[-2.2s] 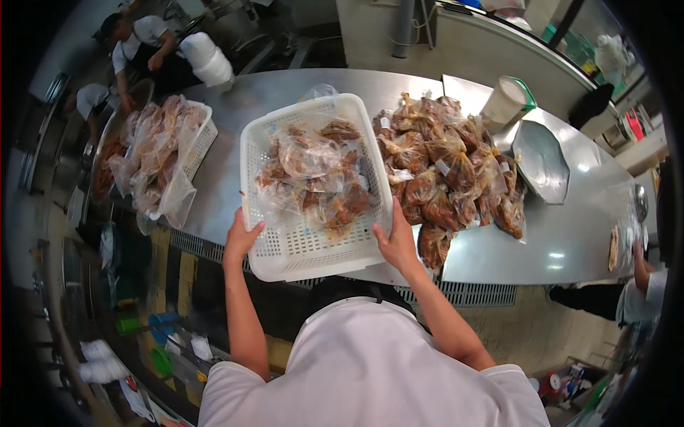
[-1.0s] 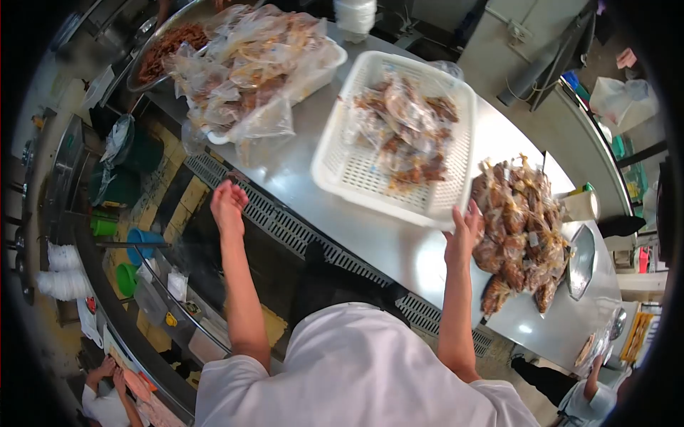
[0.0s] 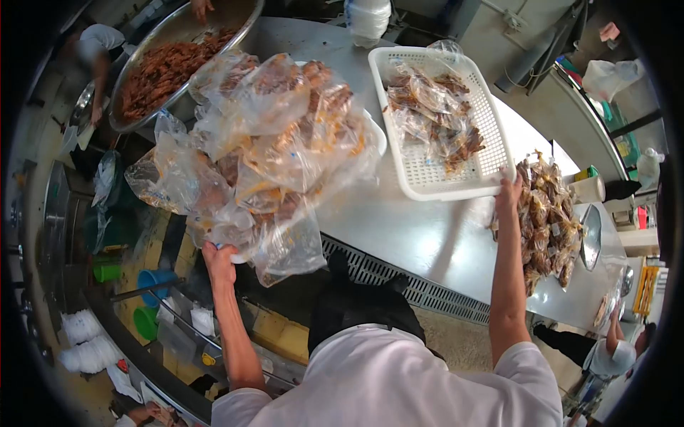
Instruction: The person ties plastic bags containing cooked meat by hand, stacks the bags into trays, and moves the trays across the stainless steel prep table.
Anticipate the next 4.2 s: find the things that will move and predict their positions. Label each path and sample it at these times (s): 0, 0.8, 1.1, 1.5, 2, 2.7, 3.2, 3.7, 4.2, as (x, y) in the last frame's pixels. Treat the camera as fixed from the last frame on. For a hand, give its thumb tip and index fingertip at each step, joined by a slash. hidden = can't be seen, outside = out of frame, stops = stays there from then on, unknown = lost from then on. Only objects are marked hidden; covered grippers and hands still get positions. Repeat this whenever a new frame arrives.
white perforated basket with a few meat bags: (438, 121) (424, 106) (424, 103) (422, 103) (423, 102) (360, 109) stops
white tray heaped with meat bags: (273, 160) (325, 217) (335, 229) (341, 240) (362, 266) (417, 270) (443, 226) (458, 181) (458, 181)
clear bag of cooked meat: hidden hidden hidden hidden hidden hidden (382, 266) (459, 245) (480, 231)
left hand: (234, 248)/(225, 230) (258, 304)/(243, 290) (273, 317)/(256, 305) (284, 332)/(267, 318) (312, 356)/(297, 344) (375, 357)/(362, 348) (417, 310)/(410, 303) (434, 330)/(420, 314) (543, 257)/(545, 250)
right hand: (502, 177)/(512, 166) (497, 133)/(500, 120) (495, 127)/(498, 115) (495, 123)/(497, 110) (492, 119)/(494, 105) (491, 165)/(476, 150) (495, 237)/(486, 226) (535, 197)/(547, 183) (527, 239)/(533, 230)

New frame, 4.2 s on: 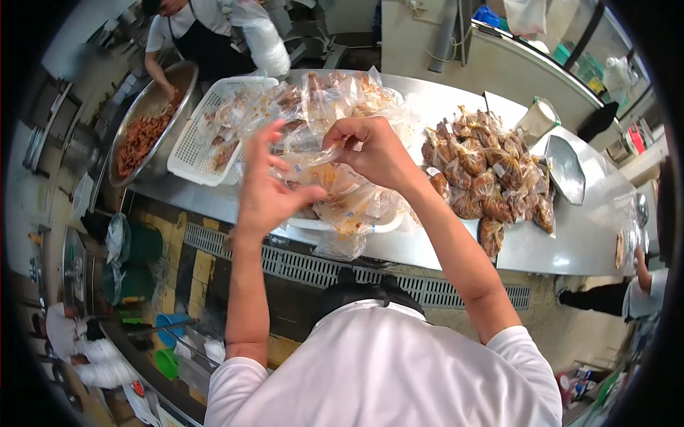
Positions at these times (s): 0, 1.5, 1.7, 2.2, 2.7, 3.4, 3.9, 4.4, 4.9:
clear bag of cooked meat: (326, 176) (411, 183) (416, 159) (432, 175) (460, 191) hidden hidden hidden hidden
clear bag of cooked meat: hidden hidden hidden hidden hidden (335, 96) (370, 100) (397, 142) (367, 168)
left hand: (316, 156)/(310, 148) (391, 186)/(386, 175) (451, 195)/(457, 199) (449, 177)/(454, 148) (466, 181)/(462, 176) (339, 65)/(331, 65) (335, 53)/(330, 53) (389, 79)/(386, 73) (358, 123)/(366, 129)
right hand: (332, 156)/(331, 146) (414, 168)/(418, 164) (439, 143)/(435, 147) (453, 163)/(450, 160) (471, 184)/(476, 178) (350, 87)/(339, 63) (380, 39)/(384, 38) (392, 126)/(383, 121) (360, 170)/(364, 168)

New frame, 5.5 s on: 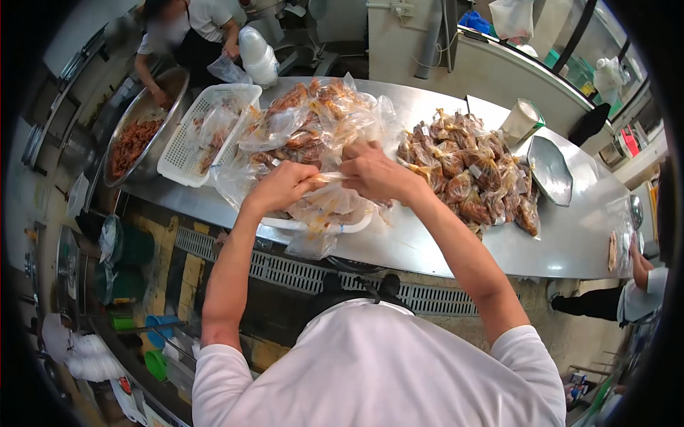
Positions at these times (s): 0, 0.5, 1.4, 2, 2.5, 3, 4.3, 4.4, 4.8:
clear bag of cooked meat: (358, 171) (346, 175) (429, 203) (409, 189) stops
clear bag of cooked meat: hidden hidden hidden (226, 122) (288, 110) (339, 139) (332, 133) (315, 159) (354, 149)
left hand: (322, 193)/(321, 175) (340, 147)/(345, 132) (424, 182)/(427, 176) (261, 122)/(259, 113) (284, 94)/(274, 80) (324, 110)/(313, 81) (387, 168)/(399, 174) (353, 140)/(358, 134) (369, 146)/(364, 122)
right hand: (348, 178)/(349, 173) (360, 149)/(360, 154) (431, 185)/(433, 178) (382, 134)/(390, 108) (268, 68)/(275, 56) (332, 125)/(324, 117) (356, 124)/(356, 129) (356, 118)/(353, 128) (366, 131)/(365, 127)

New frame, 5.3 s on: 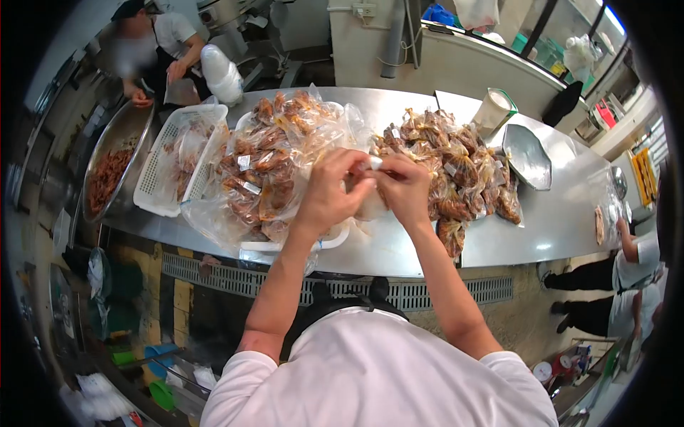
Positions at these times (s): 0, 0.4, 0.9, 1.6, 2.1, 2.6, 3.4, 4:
clear bag of cooked meat: (366, 187) (406, 171) hidden hidden hidden hidden hidden hidden
clear bag of cooked meat: (219, 217) (219, 217) (230, 194) (297, 185) (288, 184) (304, 200) (318, 203) (336, 211)
left hand: (369, 180)/(366, 167) (372, 184)/(364, 181) (212, 155)/(202, 134) (291, 161)/(294, 146) (305, 190)/(302, 176) (301, 192)/(288, 183) (327, 206)/(320, 169) (334, 192)/(327, 184)
right hand: (373, 172)/(380, 173) (412, 142)/(415, 140) (239, 227)/(234, 176) (271, 221)/(267, 176) (289, 197)/(286, 199) (300, 197)/(300, 186) (331, 181)/(326, 175) (341, 202)/(339, 198)

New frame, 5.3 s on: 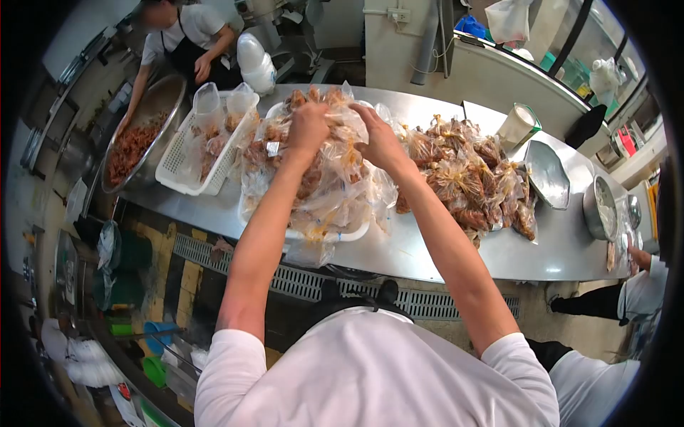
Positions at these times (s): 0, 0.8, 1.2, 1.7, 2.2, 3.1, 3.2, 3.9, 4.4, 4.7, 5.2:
clear bag of cooked meat: (340, 133) (348, 157) (377, 160) (372, 164) (345, 189) (375, 189) (371, 187) (365, 199) (374, 202) (393, 210) hidden
left hand: (331, 114)/(327, 107) (349, 124)/(349, 116) (358, 142)/(344, 108) (363, 164)/(358, 135) (329, 114)/(343, 128) (338, 193)/(329, 181) (342, 184)/(338, 187) (362, 192)/(363, 156) (372, 190)/(372, 182) (390, 201)/(390, 197) (331, 156)/(342, 142)
right hand: (353, 138)/(352, 103) (345, 122)/(358, 87) (410, 121)/(384, 115) (364, 146)/(363, 145) (338, 181)/(339, 186) (364, 184)/(360, 173) (371, 170)/(367, 163) (373, 180)/(369, 168) (381, 197)/(376, 193) (392, 207)/(397, 196) (391, 160)/(397, 129)

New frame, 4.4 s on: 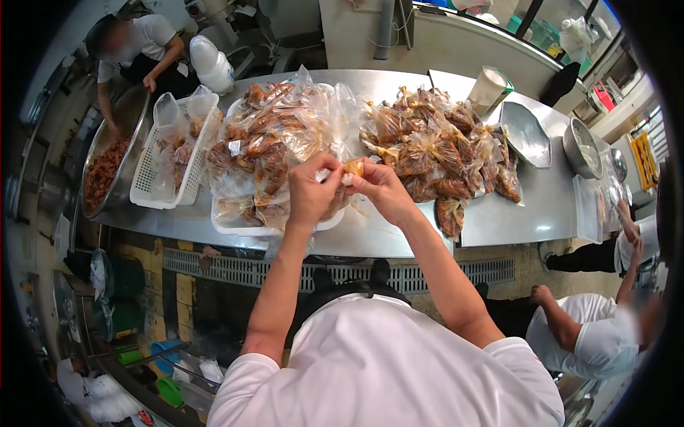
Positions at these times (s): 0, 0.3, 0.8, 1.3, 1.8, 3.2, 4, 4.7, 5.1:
clear bag of cooked meat: (342, 187) (364, 191) hidden hidden hidden hidden hidden hidden hidden
clear bag of cooked meat: hidden hidden (319, 149) (298, 130) (342, 151) (330, 182) (324, 172) (363, 178) (402, 195)
left hand: (338, 174)/(336, 166) (359, 183)/(358, 178) (293, 145)/(301, 129) (250, 102)/(251, 102) (343, 130)/(337, 106) (257, 119)/(264, 121) (314, 139)/(318, 124) (362, 165)/(358, 158) (407, 205)/(404, 203)
right hand: (348, 180)/(343, 177) (362, 189)/(365, 177) (355, 139)/(356, 106) (314, 109)/(315, 95) (312, 166)/(312, 126) (320, 165)/(318, 171) (334, 137)/(334, 140) (370, 174)/(368, 170) (398, 201)/(403, 191)

